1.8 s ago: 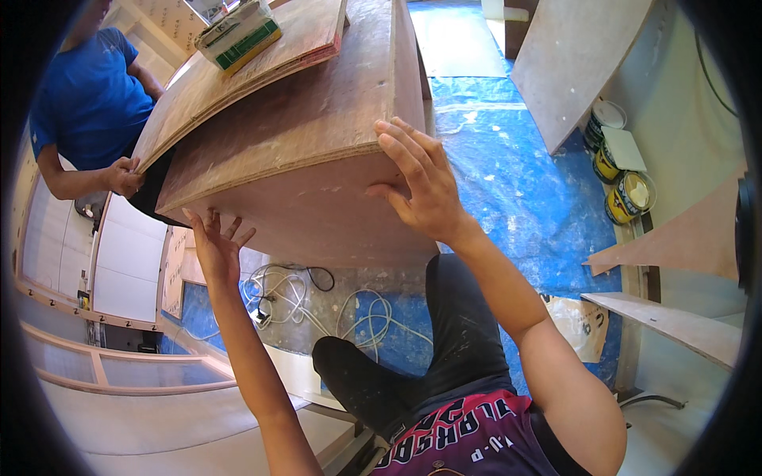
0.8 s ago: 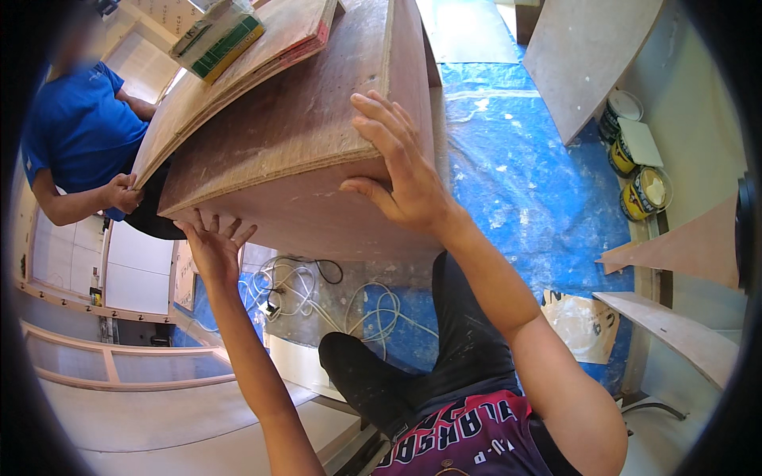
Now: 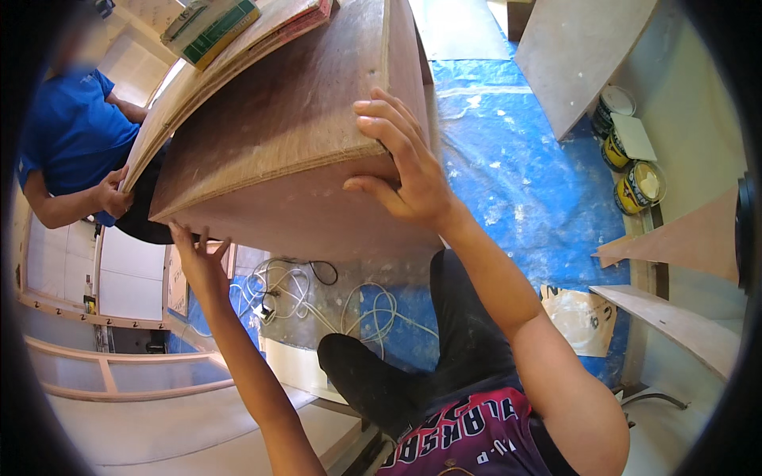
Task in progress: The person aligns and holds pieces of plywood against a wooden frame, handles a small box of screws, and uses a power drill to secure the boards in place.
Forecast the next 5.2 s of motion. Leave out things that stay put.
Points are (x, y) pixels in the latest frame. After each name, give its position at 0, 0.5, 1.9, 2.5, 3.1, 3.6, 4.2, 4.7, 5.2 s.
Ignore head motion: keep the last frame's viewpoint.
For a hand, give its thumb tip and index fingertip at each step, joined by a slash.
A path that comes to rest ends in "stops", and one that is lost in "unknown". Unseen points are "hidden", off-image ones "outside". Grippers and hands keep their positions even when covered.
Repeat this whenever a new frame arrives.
small box of screws: (211, 31) (211, 31) (277, 49) (210, 22) outside (234, 22) (220, 21) outside hidden
left hand: (175, 226)/(175, 216) (216, 221)/(189, 207) (245, 55)/(249, 64) (183, 19)/(186, 24) (162, 9)/(156, 22) (254, 15)/(241, 29) (281, 11)/(203, 43) outside/(141, 21) unknown
right hand: (349, 187)/(360, 123) (377, 186)/(401, 122) (504, 187)/(464, 157) (573, 76)/(566, 86) (491, 16)/(485, 29) outside/(503, 8) (520, 25)/(512, 37) outside unknown

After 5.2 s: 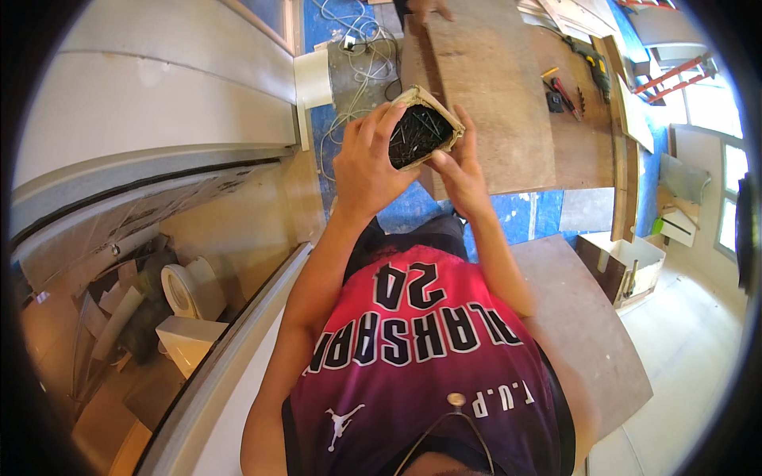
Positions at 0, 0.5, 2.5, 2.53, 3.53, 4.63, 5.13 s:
small box of screws: (418, 131) (309, 125) (562, 149) (563, 151) hidden (575, 156) (575, 156)
long pale plywood strip: (635, 119) (635, 119) (635, 119) (635, 119) (633, 171) (614, 237) (612, 234)
left hand: (416, 154)/(402, 101) (280, 135)/(280, 90) (556, 158)/(543, 135) (557, 159)/(545, 136) (624, 181)/(616, 152) (513, 229)/(524, 234) (526, 245)/(525, 240)
right hand: (437, 146)/(454, 108) (329, 133)/(343, 84) (569, 160)/(572, 143) (569, 160)/(572, 142) (633, 185)/(630, 188) (623, 252)/(618, 265) (635, 258)/(629, 267)

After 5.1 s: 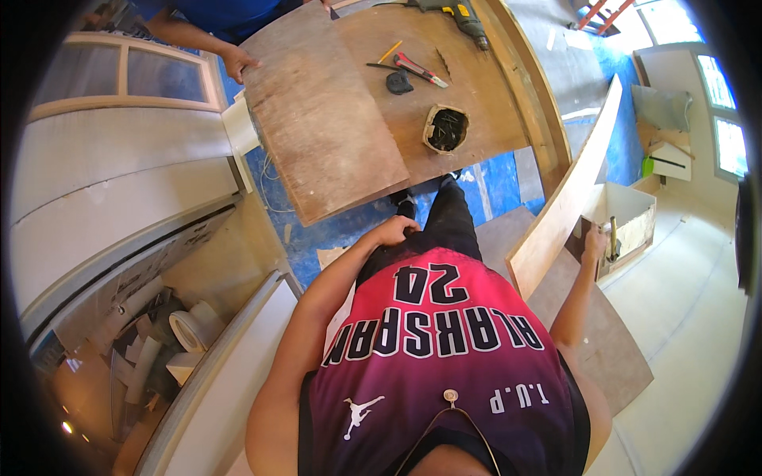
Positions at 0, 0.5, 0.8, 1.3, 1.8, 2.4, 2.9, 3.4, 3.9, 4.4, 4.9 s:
long pale plywood strip: (571, 196) (580, 148) stops
gray corded power drill: (458, 15) (458, 15) (458, 15) (458, 15) (458, 15) (458, 15) (465, 21) (467, 31) (428, 53) (427, 124) (429, 134)
left hand: (420, 244)/(422, 238) (398, 222)/(402, 214) (342, 205)/(345, 199) (375, 193)/(382, 190) (291, 202)/(295, 204) (368, 138)/(367, 131) (315, 199)/(320, 194) (314, 214)/(322, 216) (299, 131)/(305, 126) (344, 101)/(352, 96) (351, 114)/(359, 110)
right hand: (597, 221)/(594, 233) (567, 156)/(558, 148) (500, 156)/(491, 150) (427, 180)/(414, 173) (387, 167)/(378, 157) (368, 125)/(347, 113) (468, 24)/(456, 20) (486, 42)/(463, 30) (468, 77)/(438, 53) (476, 159)/(440, 112) (474, 163)/(436, 106)

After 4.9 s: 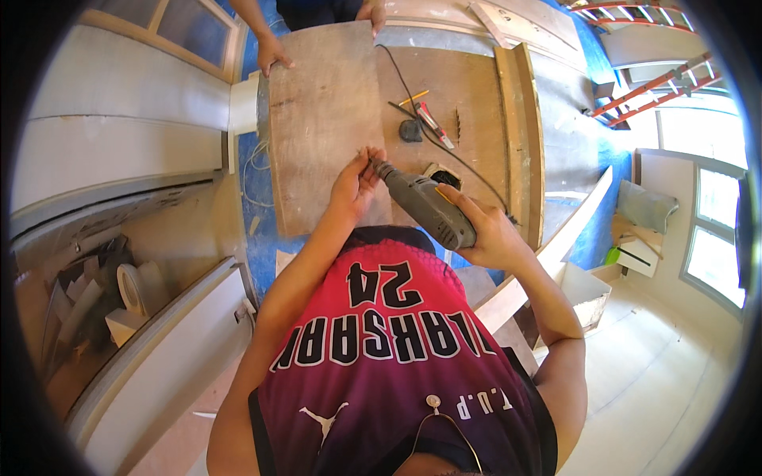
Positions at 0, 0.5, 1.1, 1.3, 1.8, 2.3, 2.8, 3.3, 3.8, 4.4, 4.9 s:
gray corded power drill: (429, 208) (426, 192) (430, 200) (434, 212) (429, 228) (432, 246) (419, 249) (408, 247) (406, 242) (403, 238) (402, 235)
left hand: (359, 151)/(367, 149) (363, 147)/(366, 145) (361, 164)/(369, 165) (361, 173)/(371, 176) (352, 190)/(360, 188) (372, 210)/(382, 209) (382, 216)/(390, 216) stops
right hand: (457, 241)/(443, 185) (451, 229)/(445, 179) (458, 237)/(448, 188) (464, 253)/(452, 200) (446, 269)/(437, 222) (449, 281)/(446, 237) (443, 285)/(440, 243) (433, 282)/(431, 241) (432, 273)/(430, 235) (430, 267)/(426, 229) (429, 263)/(424, 226)

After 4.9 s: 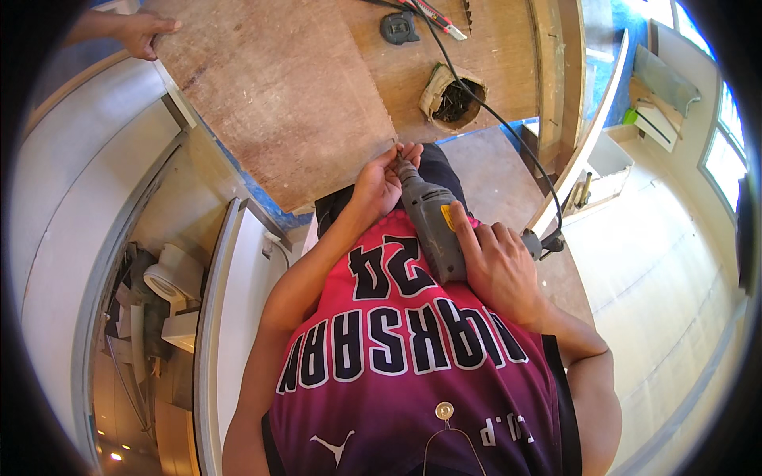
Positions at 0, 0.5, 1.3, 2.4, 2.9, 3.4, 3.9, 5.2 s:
gray corded power drill: (433, 226) (432, 221) (444, 216) (448, 228) (446, 222) (444, 216) (442, 212) (427, 206)
brown rectangular plywood panel: (276, 86) (276, 86) (276, 86) (276, 86) (276, 86) (276, 86) (276, 86) (273, 57)
left hand: (392, 146)/(401, 147) (390, 145)/(399, 146) (394, 146)/(403, 146) (455, 253)/(466, 193) (454, 234)/(462, 188) (453, 224)/(459, 181) (444, 198)/(449, 174) (357, 178)/(389, 131)
right hand: (471, 250)/(459, 203) (468, 247)/(456, 201) (483, 238)/(463, 190) (476, 247)/(465, 197) (471, 244)/(462, 192) (469, 235)/(458, 184) (467, 226)/(448, 185) (457, 230)/(446, 186)

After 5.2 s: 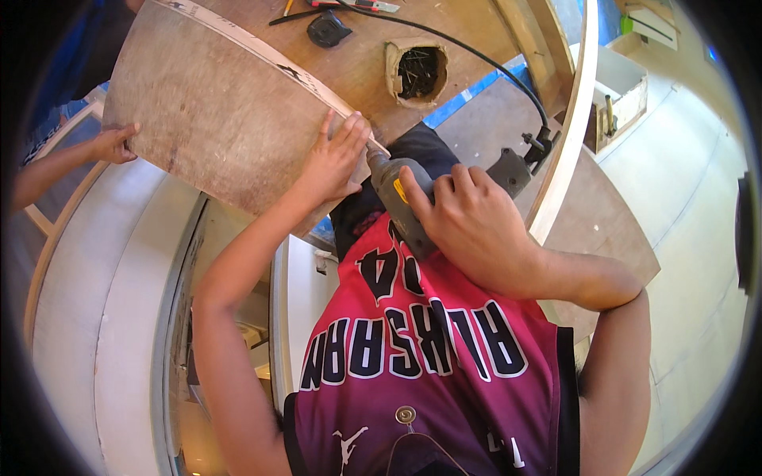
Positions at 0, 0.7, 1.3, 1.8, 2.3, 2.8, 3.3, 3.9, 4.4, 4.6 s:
small box of screws: (417, 73) (417, 73) (417, 73) (417, 73) (417, 73) (417, 73) (417, 73) (403, 73) (398, 73) (397, 71)
gray corded power drill: (405, 200) (403, 201) (413, 209) (410, 207) (412, 209) (403, 201) (539, 84) (559, 60) (550, 58) (549, 60)
brown rectangular plywood panel: (232, 109) (247, 147) stops
left hand: (356, 184)/(367, 130) (388, 202)/(387, 137) (389, 205)/(428, 142) (393, 201)/(416, 160) (401, 200)/(418, 159) (386, 189)/(408, 151) (369, 99)/(366, 90) (394, 71)/(392, 59) (379, 73)/(382, 54) (379, 69)/(380, 52)
right hand: (445, 214)/(417, 172) (438, 215)/(420, 174) (455, 198)/(420, 157) (448, 203)/(413, 164) (449, 205)/(413, 166) (436, 191)/(399, 157) (577, 130)/(565, 63) (572, 113)/(570, 78) (560, 104)/(555, 79) (559, 104)/(554, 78)

